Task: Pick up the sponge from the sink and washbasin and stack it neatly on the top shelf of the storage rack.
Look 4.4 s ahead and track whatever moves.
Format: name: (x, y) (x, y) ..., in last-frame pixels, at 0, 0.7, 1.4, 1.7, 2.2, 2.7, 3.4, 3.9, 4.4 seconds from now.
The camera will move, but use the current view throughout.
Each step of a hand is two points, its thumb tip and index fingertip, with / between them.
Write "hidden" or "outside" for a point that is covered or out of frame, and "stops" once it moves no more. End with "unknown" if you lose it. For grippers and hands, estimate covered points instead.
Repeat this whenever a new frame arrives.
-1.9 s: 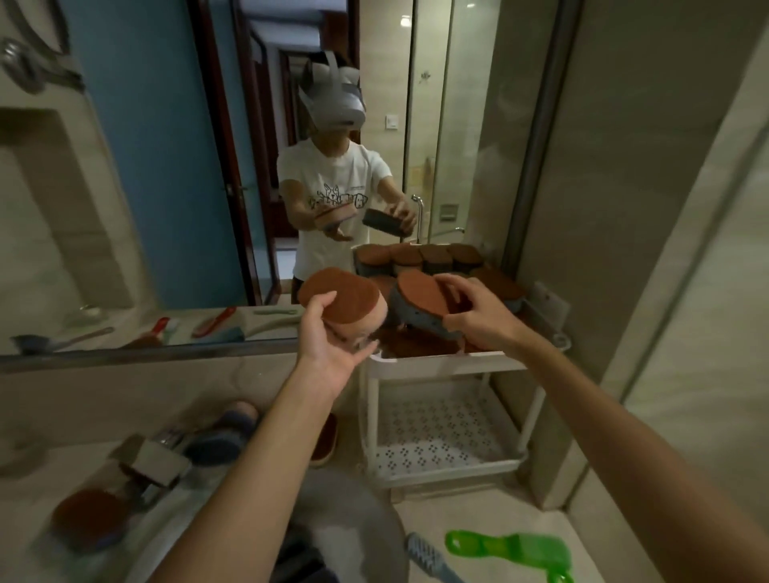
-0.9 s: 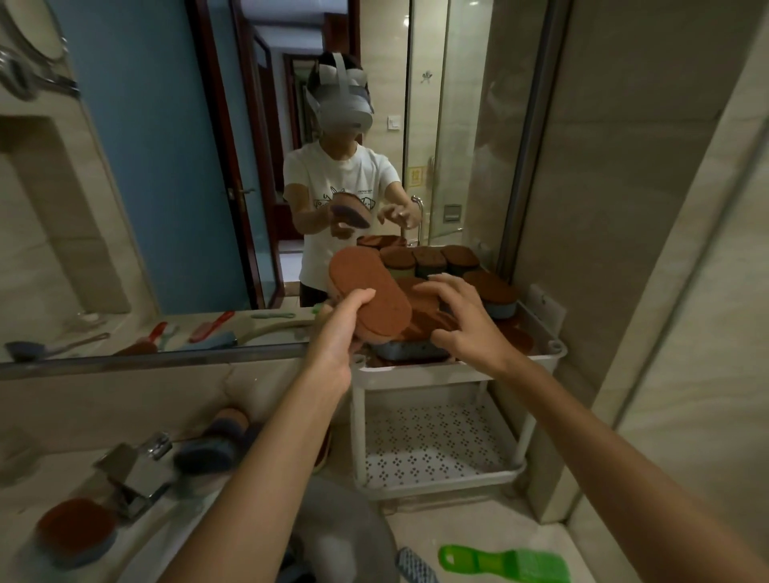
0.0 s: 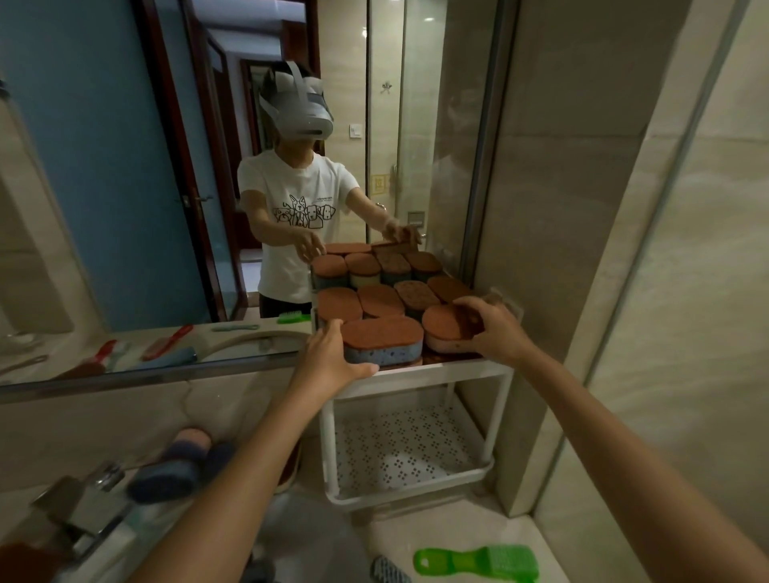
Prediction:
pink sponge with brown top: (452, 327) (446, 334) (473, 332) stops
yellow sponge with brown and purple faces: hidden hidden outside outside outside outside (250, 506) (238, 389) (317, 287)
blue sponge with brown top: hidden hidden outside outside outside outside (200, 536) (223, 404) (259, 294)
left hand: (378, 364)/(344, 319) (378, 359)/(349, 318) (226, 497)/(223, 487) outside outside outside (185, 531)/(185, 536) (199, 397)/(236, 395) (261, 285)/(266, 282)
right hand: (445, 341)/(454, 299) (444, 349)/(441, 319) (276, 542)/(267, 527) outside outside outside/(319, 568) (229, 540)/(271, 466) (226, 401)/(246, 335) (308, 300)/(338, 266)

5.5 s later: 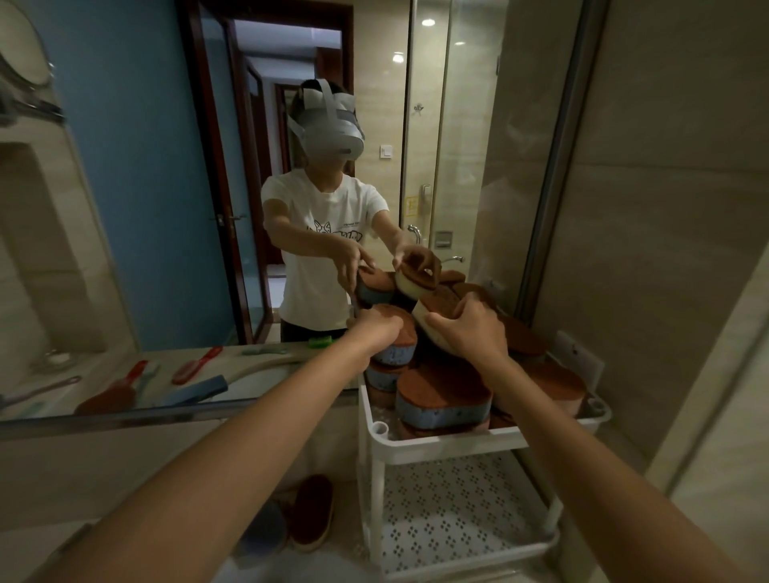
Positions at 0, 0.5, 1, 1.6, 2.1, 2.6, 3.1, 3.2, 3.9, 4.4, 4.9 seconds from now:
blue sponge with brown top: outside outside outside outside outside outside outside outside outside (110, 393) (416, 290)
gray-blue sponge with brown top: outside outside outside outside outside outside outside outside outside (191, 372) (495, 304)
left hand: (393, 316)/(384, 316) (391, 328)/(380, 322) (395, 328)/(377, 303) (391, 325)/(383, 308) (281, 358)/(288, 345) outside outside outside outside (68, 374)/(72, 379) (397, 264)/(399, 281)
right hand: (426, 308)/(456, 308) (424, 327)/(447, 321) (425, 327)/(435, 287) (420, 340)/(420, 312) (349, 385)/(337, 360) outside outside outside outside (173, 408)/(204, 403) (488, 308)/(510, 305)

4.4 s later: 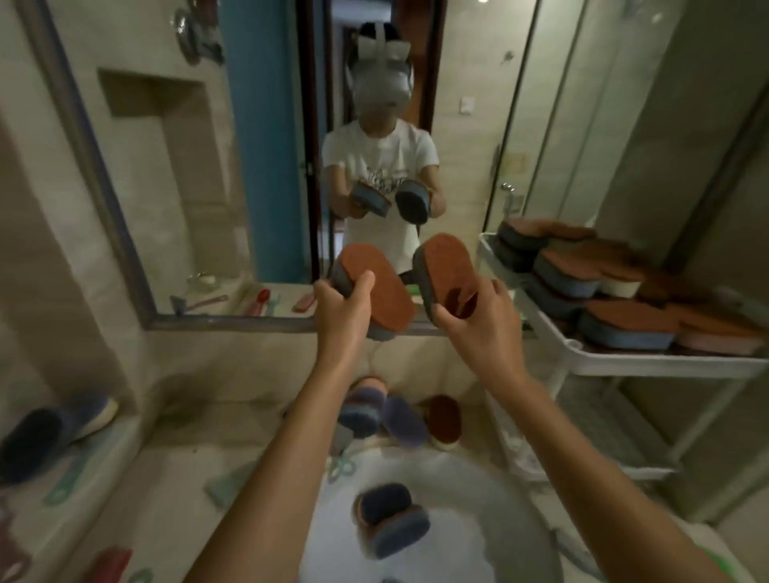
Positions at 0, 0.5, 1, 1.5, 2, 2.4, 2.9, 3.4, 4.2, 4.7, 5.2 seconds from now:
blue sponge with brown top: (373, 290) (604, 232) (584, 235) (579, 237) (608, 229) (682, 233) (672, 258) (668, 267) (677, 272) stops
gray-blue sponge with brown top: (446, 278) (699, 247) (657, 254) (644, 262) (664, 266) (664, 266) (655, 271) (651, 273) (644, 270) stops
left hand: (365, 269)/(344, 277) (612, 204)/(592, 222) (591, 218)/(586, 236) (584, 222)/(583, 241) (619, 210)/(618, 216) (657, 216)/(651, 233) (652, 286)/(644, 259) (653, 288)/(647, 261) (600, 244)/(609, 238) (424, 470)/(431, 473) (415, 436)/(399, 445)
right hand: (434, 303)/(460, 301) (688, 250)/(709, 249) (652, 253)/(650, 243) (635, 262)/(623, 254) (687, 251)/(680, 228) (702, 248)/(713, 222) (694, 264)/(703, 252) (675, 283)/(668, 256) (657, 288)/(640, 271) (471, 491)/(457, 475) (441, 449)/(433, 429)

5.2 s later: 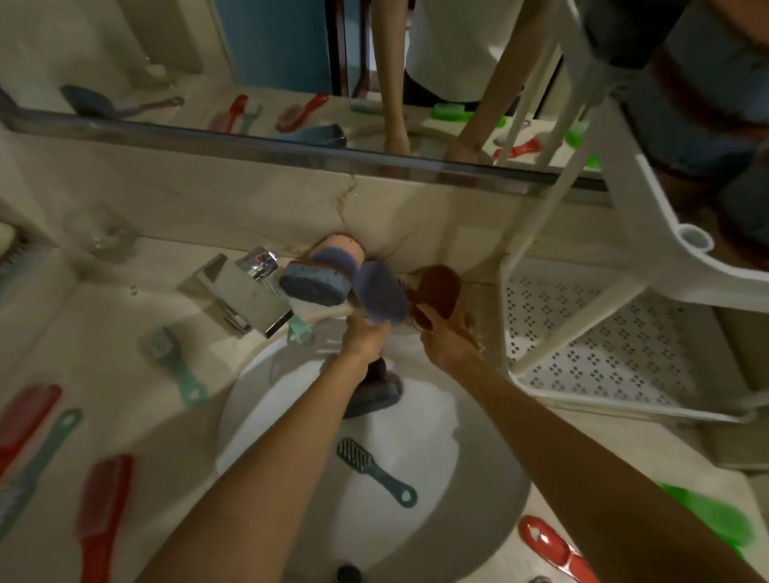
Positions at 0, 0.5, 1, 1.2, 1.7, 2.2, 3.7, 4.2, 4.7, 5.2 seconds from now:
pink sponge with brown and purple faces: (381, 292) (388, 285) (403, 297) (400, 290) (492, 125) outside outside outside outside outside
yellow sponge with brown top: (436, 295) (440, 291) (459, 290) (472, 292) (596, 99) outside outside outside outside outside
left hand: (391, 315)/(374, 319) (398, 297)/(392, 309) (395, 295)/(407, 310) (403, 305)/(405, 302) (513, 75)/(456, 83) outside unknown
right hand: (424, 333)/(421, 307) (421, 311)/(453, 289) (438, 314)/(470, 307) (440, 318)/(475, 315) (512, 183)/(579, 172) outside unknown

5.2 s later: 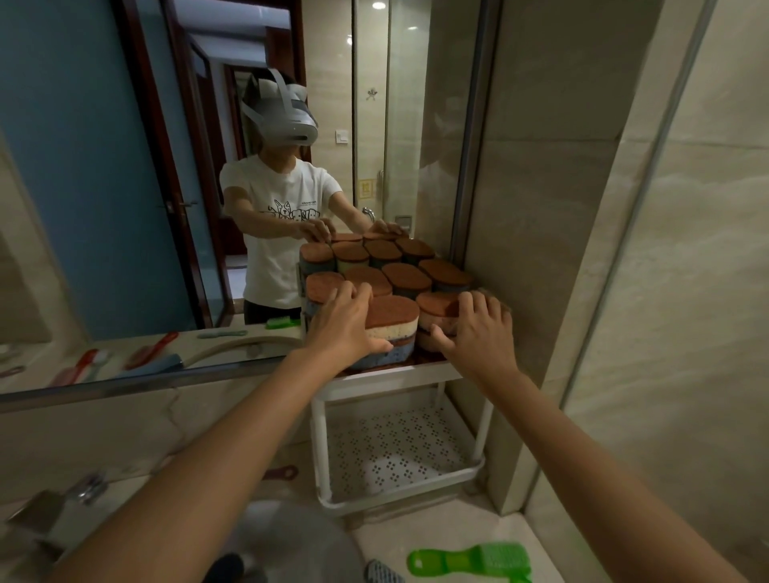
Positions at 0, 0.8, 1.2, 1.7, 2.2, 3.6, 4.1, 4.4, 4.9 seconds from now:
pink sponge with brown and purple faces: (440, 311) (480, 309) (463, 311) stops
blue sponge with brown and navy faces: hidden hidden hidden outside outside (119, 254) (313, 253) (324, 269) (323, 268)
blue sponge with brown and navy faces: outside outside outside outside outside (220, 246) (364, 240) (370, 250) (370, 251)
left hand: (392, 341)/(371, 296) (384, 321)/(368, 288) (241, 460)/(245, 454) outside outside (157, 240)/(146, 254) (317, 243)/(309, 251) (324, 252)/(302, 263) (321, 256)/(312, 275)
right hand: (434, 323)/(457, 295) (422, 337)/(419, 307) (287, 507)/(275, 497) outside outside (205, 265)/(246, 249) (353, 253)/(378, 229) (355, 263)/(379, 239) (356, 262)/(379, 238)

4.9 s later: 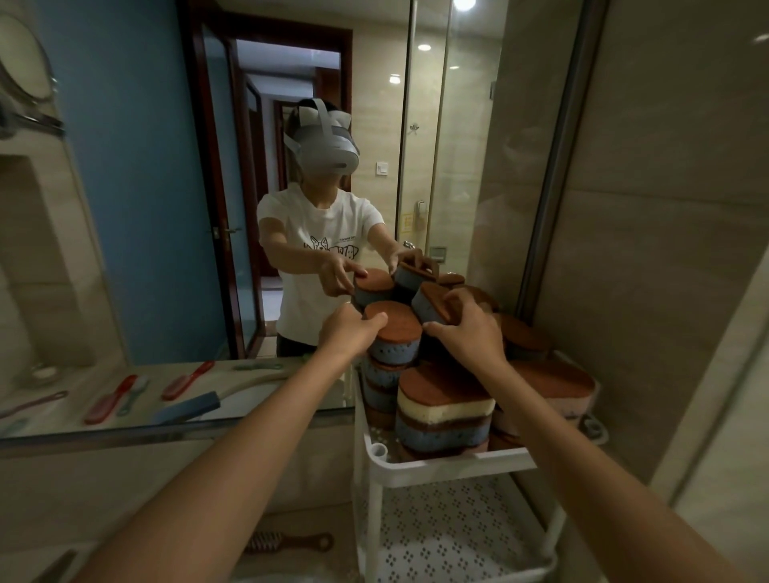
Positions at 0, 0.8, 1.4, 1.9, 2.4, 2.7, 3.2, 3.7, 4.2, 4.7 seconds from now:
blue sponge with brown and navy faces: (437, 308) (437, 316) (437, 316) (444, 349) hidden hidden hidden hidden hidden hidden
pink sponge with brown and black faces: outside outside outside outside outside outside outside outside outside (208, 516)
pink sponge with brown and purple faces: (211, 536) (211, 536) (211, 536) (211, 536) (211, 536) (211, 536) (211, 536) (211, 536) (209, 531) (259, 490)
left hand: (383, 310)/(373, 332) (381, 317)/(371, 319) (381, 310)/(367, 317) (270, 427)/(268, 416) outside outside outside outside outside (209, 514)/(223, 511)
right hand: (422, 320)/(447, 292) (431, 321)/(428, 299) (431, 331)/(422, 310) (334, 478)/(317, 458) outside outside outside outside (229, 539)/(233, 508) (256, 519)/(280, 486)

